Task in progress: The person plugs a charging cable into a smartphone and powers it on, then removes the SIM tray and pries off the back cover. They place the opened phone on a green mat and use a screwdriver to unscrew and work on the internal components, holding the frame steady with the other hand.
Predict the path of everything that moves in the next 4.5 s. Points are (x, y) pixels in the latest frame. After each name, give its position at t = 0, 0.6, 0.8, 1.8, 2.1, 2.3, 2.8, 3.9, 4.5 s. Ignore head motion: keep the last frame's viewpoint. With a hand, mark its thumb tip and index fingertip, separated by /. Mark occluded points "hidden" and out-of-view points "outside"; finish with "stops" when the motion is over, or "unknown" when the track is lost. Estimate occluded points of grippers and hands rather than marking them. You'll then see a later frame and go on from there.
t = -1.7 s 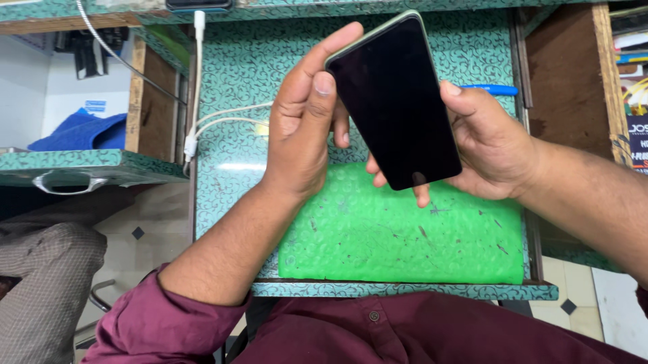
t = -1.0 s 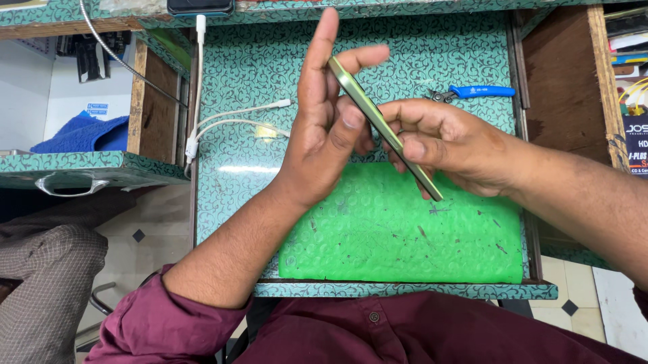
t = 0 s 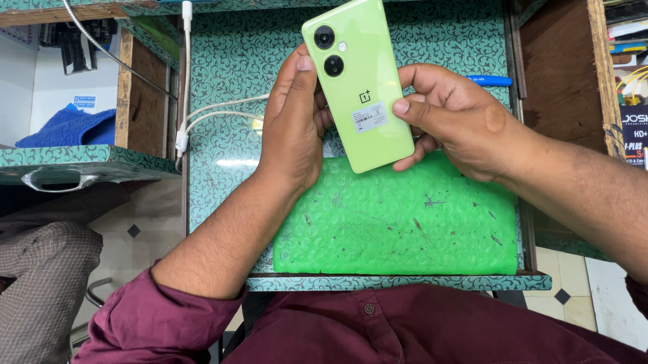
lime green OnePlus smartphone: (357, 84) (356, 89) (356, 89) (355, 93) (354, 93) (354, 90) (354, 84) (357, 82) (389, 70)
left hand: (304, 61)/(329, 38) (305, 62)/(328, 38) (305, 62)/(326, 38) (304, 57)/(333, 36) (304, 59)/(329, 36) (303, 61)/(328, 39) (304, 61)/(326, 37) (311, 60)/(335, 36) (361, 87)/(352, 21)
right hand: (397, 104)/(376, 98) (400, 94)/(375, 99) (400, 95)/(375, 100) (412, 100)/(381, 92) (408, 101)/(378, 91) (407, 103)/(377, 91) (404, 103)/(376, 92) (414, 103)/(385, 88) (402, 139)/(392, 43)

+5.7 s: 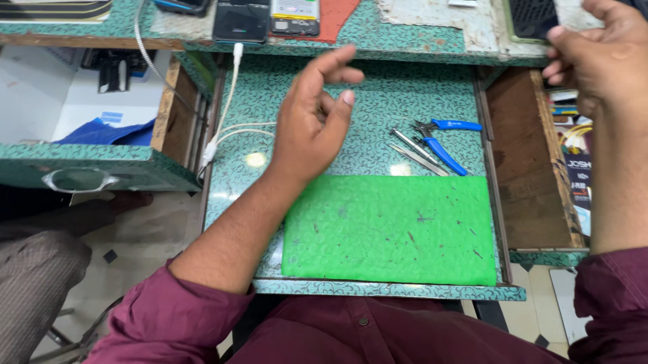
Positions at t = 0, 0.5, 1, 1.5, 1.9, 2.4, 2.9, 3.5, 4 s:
Redmi smartphone with black screen: (241, 18) (241, 18) (244, 25) (255, 33) (301, 32) (446, 75) (460, 70) (442, 76) (447, 77)
white multi-head charging cable: (209, 152) (209, 152) (230, 136) (239, 143) (275, 142) (359, 188) (363, 149) (348, 139) (337, 132)
left hand: (348, 98)/(346, 51) (231, 33)/(201, 5) (210, 29)/(219, 30) (232, 34)/(241, 39) (274, 42)/(274, 37) (390, 132)/(393, 119) (386, 139)/(383, 121) (371, 130)/(360, 126) (355, 116)/(350, 97)
right hand: (545, 13)/outside (531, 9)/outside (495, 34)/(497, 31) (473, 56)/(466, 48) (454, 76)/(443, 69) (437, 95)/(423, 97) (442, 85)/(431, 66) (424, 107)/(417, 91) (436, 90)/(426, 83)

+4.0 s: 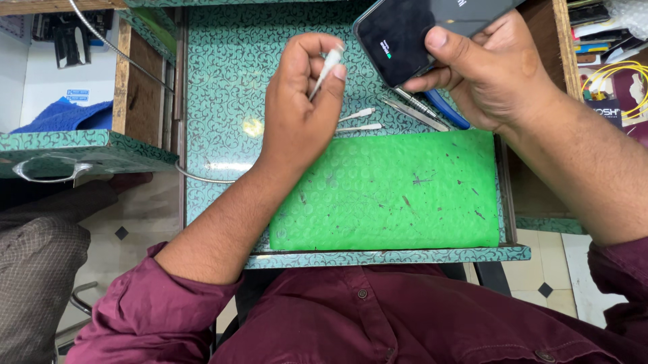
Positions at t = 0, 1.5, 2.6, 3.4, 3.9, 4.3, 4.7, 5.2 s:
Redmi smartphone with black screen: (446, 15) (415, 45) (401, 109) (401, 114) (403, 117) (401, 106) (400, 93) (401, 79)
white multi-head charging cable: (312, 99) (221, 164) stops
small SIM tray: hidden hidden hidden hidden hidden hidden (360, 104) (353, 88)
teal phone back cover: hidden (412, 45) (396, 119) (397, 125) (397, 129) (386, 131) (383, 114) (380, 101)
left hand: (340, 74)/(333, 52) (379, 117)/(387, 74) (352, 100)/(345, 94) (336, 112)/(346, 107) (346, 112)/(346, 110) (354, 118)/(351, 106) (351, 119)/(343, 97) (342, 78)/(347, 77)
right hand: (435, 34)/(423, 25) (426, 47)/(416, 8) (391, 141)/(364, 70) (393, 147)/(361, 78) (388, 151)/(361, 81) (390, 152)/(378, 53) (388, 139)/(385, 41) (385, 125)/(399, 11)

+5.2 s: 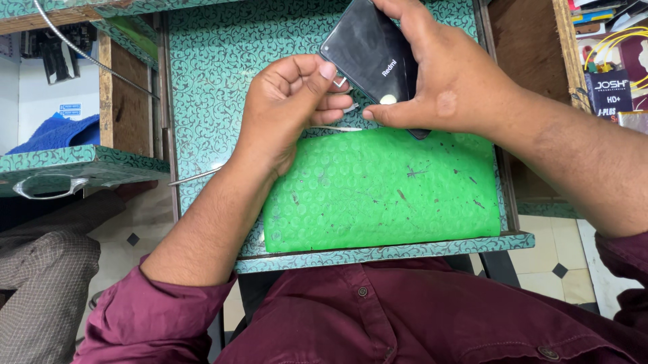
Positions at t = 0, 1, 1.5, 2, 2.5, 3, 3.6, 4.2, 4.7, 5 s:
Redmi smartphone with black screen: (385, 69) (392, 55) (385, 84) (386, 99) (388, 105) (391, 113) (369, 103) (389, 114) (380, 100) (380, 102)
small SIM tray: (339, 81) (319, 68) (280, 88) stops
teal phone back cover: (367, 93) (370, 72) (377, 89) (379, 109) (380, 116) (389, 129) (369, 118) (396, 125) (382, 102) (385, 110)
left hand: (326, 72)/(332, 71) (309, 72)/(308, 62) (310, 79)/(285, 40) (326, 93)/(314, 87) (334, 113)/(318, 97) (353, 132)/(333, 107) (389, 168)/(389, 150) (378, 139)/(351, 130) (367, 117)/(324, 115) (369, 118)/(327, 117)
right hand: (374, 117)/outside (377, 104)/(388, 0) (380, 114)/(354, 40) (381, 131)/(346, 60) (381, 134)/(347, 63) (380, 87)/(351, 67) (376, 99)/(353, 63) (393, 57)/(342, 89) (367, 136)/(349, 84) (374, 126)/(355, 97)

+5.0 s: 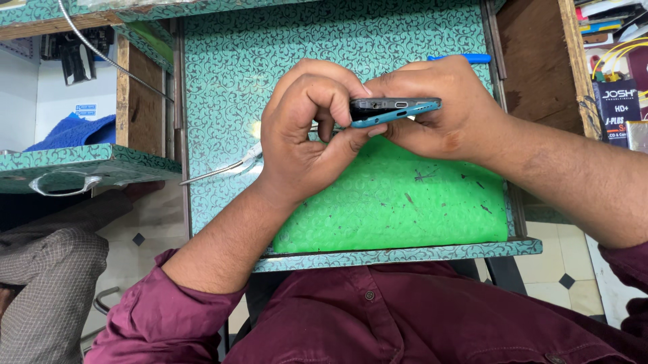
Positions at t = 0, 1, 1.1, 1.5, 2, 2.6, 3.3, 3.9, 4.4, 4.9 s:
Redmi smartphone with black screen: (390, 106) (363, 97) (364, 98) (363, 103) (367, 99) (373, 94) (377, 94) (404, 105) (380, 51) (376, 71)
teal phone back cover: (395, 114) (368, 107) (369, 104) (370, 105) (375, 101) (375, 95) (380, 96) (406, 105) (385, 58) (381, 75)
left hand: (379, 122)/(338, 120) (363, 99)/(323, 81) (368, 110)/(323, 84) (375, 117)/(329, 88) (370, 110)/(338, 81) (353, 99)/(328, 75) (354, 100)/(332, 77) (381, 125)/(385, 69) (355, 76)/(334, 59) (361, 96)/(350, 67)
right hand: (382, 130)/(365, 102) (376, 141)/(354, 126) (381, 134)/(361, 114) (382, 129)/(370, 105) (392, 126)/(374, 101) (400, 124)/(376, 92) (409, 119)/(384, 87) (407, 120)/(400, 74) (412, 79)/(409, 37) (391, 89)/(404, 60)

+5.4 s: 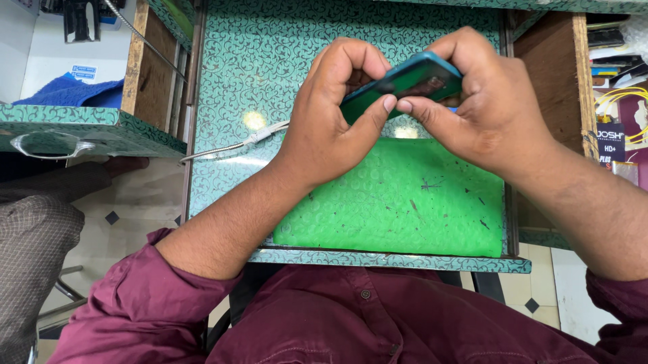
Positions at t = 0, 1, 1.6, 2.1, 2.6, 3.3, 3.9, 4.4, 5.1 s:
Redmi smartphone with black screen: (400, 83) (371, 72) (386, 86) (392, 89) (399, 92) (393, 83) (384, 80) stops
teal phone back cover: (402, 87) (342, 77) (381, 85) (380, 89) (383, 92) (368, 98) (361, 103) (360, 103) (362, 111)
left hand: (388, 101)/(372, 75) (347, 69)/(375, 31) (389, 108)/(366, 31) (389, 107)/(373, 22) (390, 113)/(365, 28) (340, 74)/(351, 23) (332, 74)/(346, 32) (329, 78)/(344, 32) (317, 44)/(337, 21)
right hand: (402, 102)/(426, 67) (405, 106)/(422, 10) (382, 148)/(404, 16) (389, 143)/(399, 20) (401, 140)/(401, 25) (400, 147)/(385, 32) (393, 147)/(402, 28) (398, 146)/(402, 31) (401, 141)/(407, 32)

